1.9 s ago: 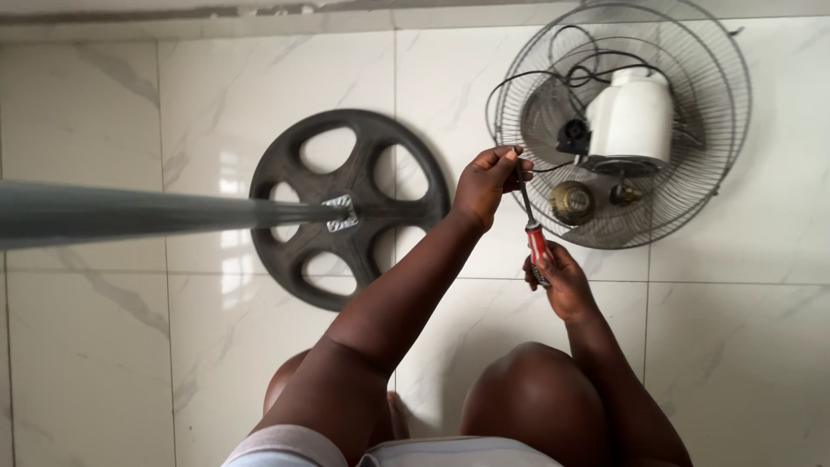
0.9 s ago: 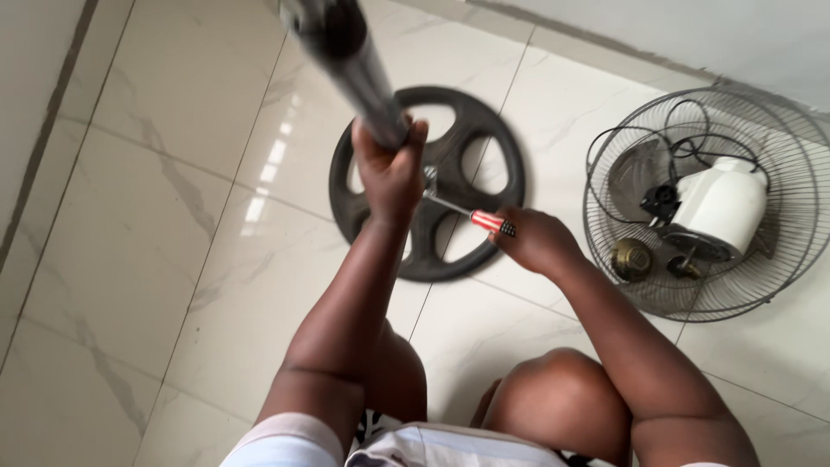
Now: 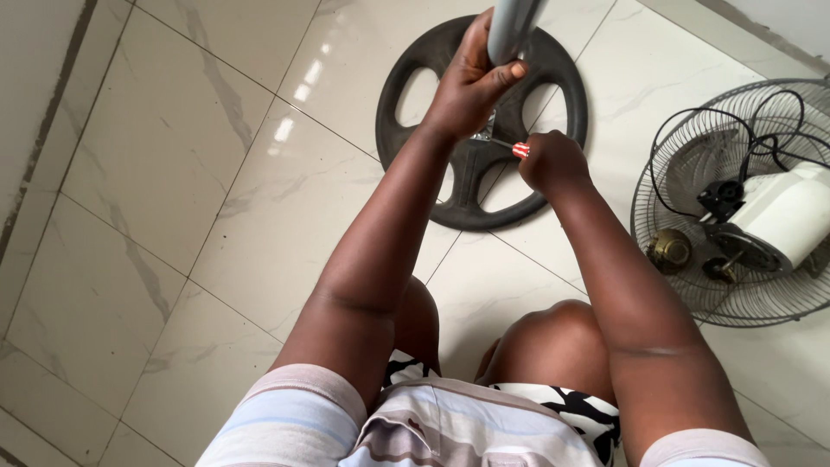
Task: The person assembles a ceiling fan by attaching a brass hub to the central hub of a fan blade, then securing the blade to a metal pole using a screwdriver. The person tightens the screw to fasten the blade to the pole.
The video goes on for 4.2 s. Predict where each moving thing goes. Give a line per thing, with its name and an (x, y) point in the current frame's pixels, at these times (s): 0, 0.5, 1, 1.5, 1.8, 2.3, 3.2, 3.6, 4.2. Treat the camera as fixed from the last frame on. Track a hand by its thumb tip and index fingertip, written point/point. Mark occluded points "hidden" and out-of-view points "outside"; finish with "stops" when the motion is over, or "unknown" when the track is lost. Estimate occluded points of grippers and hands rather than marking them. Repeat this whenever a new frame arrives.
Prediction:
screwdriver with red-and-white flag-pattern handle: (517, 149) (516, 144) (519, 138) (520, 133) (518, 133) (510, 128) hidden hidden (564, 124)
left hand: (522, 71)/(509, 10) (529, 75)/(517, 6) (507, 92)/(505, 44) (507, 89)/(510, 42) (507, 89)/(511, 43) (516, 90)/(518, 44) (586, 105)/(570, 63) (586, 89)/(571, 38) (614, 74)/(594, 22)
right hand: (530, 157)/(531, 157) (531, 151)/(534, 154) (532, 144)/(539, 146) (524, 133)/(543, 139) (536, 136)/(538, 135) (524, 139)/(531, 136) (503, 134)/(502, 113) (505, 138)/(500, 110) (549, 128)/(561, 116)

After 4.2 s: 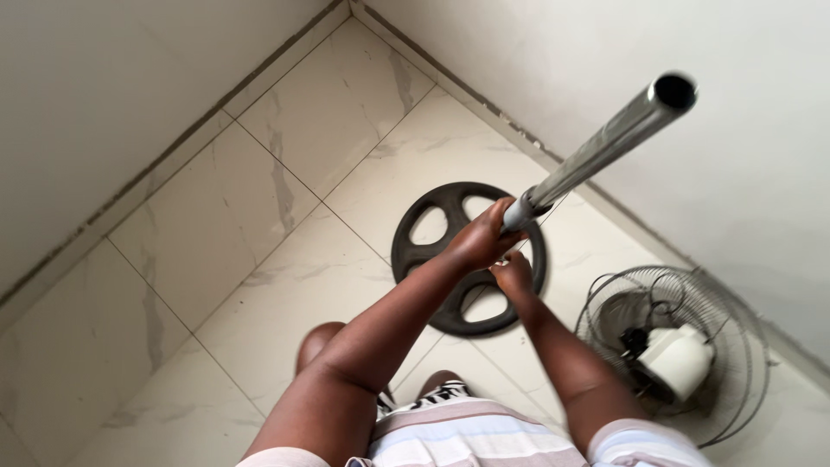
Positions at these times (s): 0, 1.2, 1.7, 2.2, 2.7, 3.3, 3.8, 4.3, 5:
screwdriver with red-and-white flag-pattern handle: (501, 263) (490, 269) (498, 258) (482, 263) hidden hidden hidden hidden hidden
right hand: (489, 263)/(499, 257) (493, 270)/(492, 258) (488, 250)/(503, 250) (485, 237)/(485, 235) (481, 250)/(492, 236) (479, 247)/(491, 237) (476, 250)/(487, 243) (478, 256)/(486, 249) (480, 254)/(493, 250)

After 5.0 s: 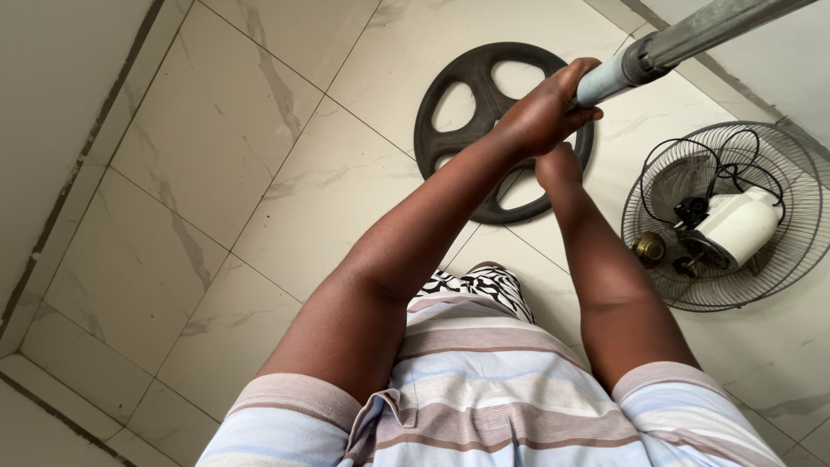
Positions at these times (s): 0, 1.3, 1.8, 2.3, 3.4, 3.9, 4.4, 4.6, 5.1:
screwdriver with red-and-white flag-pattern handle: hidden (536, 158) (533, 165) (535, 172) (552, 188) (565, 182) (572, 192) (576, 211) (540, 212)
left hand: (600, 116)/(599, 66) (598, 116)/(598, 67) (596, 117)/(595, 66) (598, 121)/(595, 67) (608, 133)/(597, 93) (620, 107)/(605, 87) (623, 113)/(601, 79) (582, 135)/(556, 97) (551, 236)/(531, 204)
right hand: (534, 139)/(550, 130) (538, 163)/(540, 139) (550, 174)/(533, 161) (542, 184)/(552, 166) (613, 182)/(600, 185) (618, 188)/(600, 193) (629, 190)/(612, 194) (634, 195)/(619, 196) (575, 186)/(565, 186)

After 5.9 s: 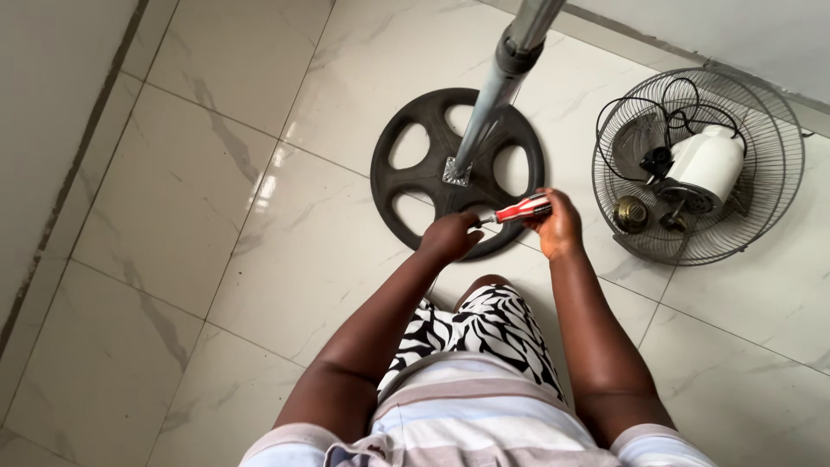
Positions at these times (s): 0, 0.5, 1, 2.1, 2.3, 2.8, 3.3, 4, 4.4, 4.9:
screwdriver with red-and-white flag-pattern handle: (502, 215) (462, 245) (453, 241) (446, 245) (446, 247) (445, 247) (473, 228) (491, 260) (489, 264) (516, 263)
small metal screw: hidden hidden hidden hidden hidden (467, 204) (537, 206) hidden hidden hidden
left hand: (482, 237)/(476, 226) (443, 250)/(438, 254) (434, 247)/(431, 248) (423, 252)/(424, 253) (423, 252)/(423, 255) (422, 252)/(421, 257) (456, 243)/(456, 238) (472, 270)/(471, 267) (469, 273)/(470, 269) (471, 230)/(443, 196)
right hand: (552, 192)/(542, 193) (477, 191)/(478, 181) (458, 210)/(456, 204) (459, 203)/(460, 204) (459, 204)/(459, 204) (466, 202)/(472, 203) (541, 210)/(541, 210) (551, 279)/(550, 278) (549, 264)/(556, 269) (539, 270)/(534, 262)

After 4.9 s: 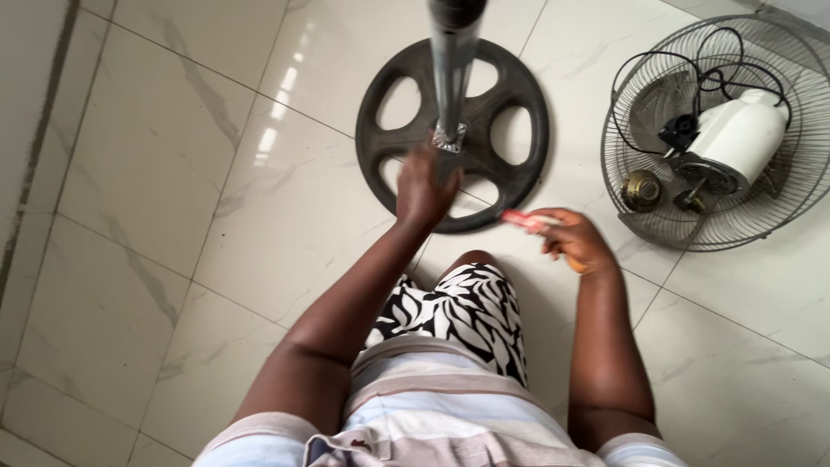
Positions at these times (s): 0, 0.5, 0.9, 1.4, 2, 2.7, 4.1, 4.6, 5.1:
screwdriver with red-and-white flag-pattern handle: (510, 217) (543, 164) (527, 151) (506, 136) (495, 107) (496, 104) (500, 105) (492, 109) (482, 106)
left hand: (459, 176)/(428, 135) (482, 53)/outside (467, 10)/outside (486, 43)/(487, 5) (515, 26)/outside (523, 23)/outside (520, 30)/outside (522, 32)/outside (520, 34)/outside
right hand: (535, 225)/(530, 216) (557, 181)/(565, 172) (534, 167)/(551, 154) (513, 146)/(529, 128) (504, 108)/(516, 93) (505, 104)/(518, 91) (508, 105)/(520, 93) (497, 115)/(505, 94) (482, 102)/(504, 100)

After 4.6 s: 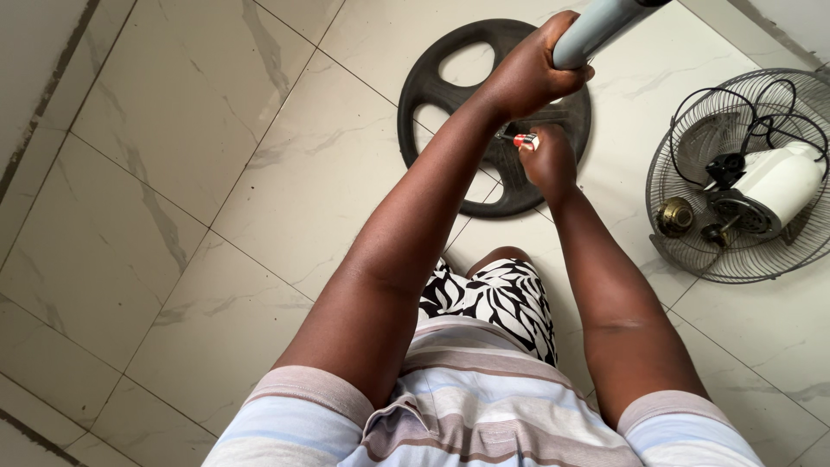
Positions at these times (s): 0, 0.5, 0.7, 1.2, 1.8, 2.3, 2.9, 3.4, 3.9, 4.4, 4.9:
left hand: (590, 75)/(587, 27) (590, 76)/(587, 30) (591, 78)/(587, 22) (585, 76)/(583, 38) (582, 86)/(578, 57) (585, 82)/(582, 42) (584, 88)/(580, 57) (577, 86)/(572, 60) (581, 92)/(576, 59) (582, 93)/(579, 60) (586, 92)/(588, 55)
right hand: (522, 147)/(534, 130) (516, 131)/(534, 134) (516, 120)/(519, 118) (500, 129)/(498, 112) (515, 132)/(532, 126) (504, 133)/(509, 112) (512, 138)/(521, 127) (506, 139)/(516, 124) (514, 139)/(524, 128) (520, 140)/(527, 130) (543, 134)/(548, 126)

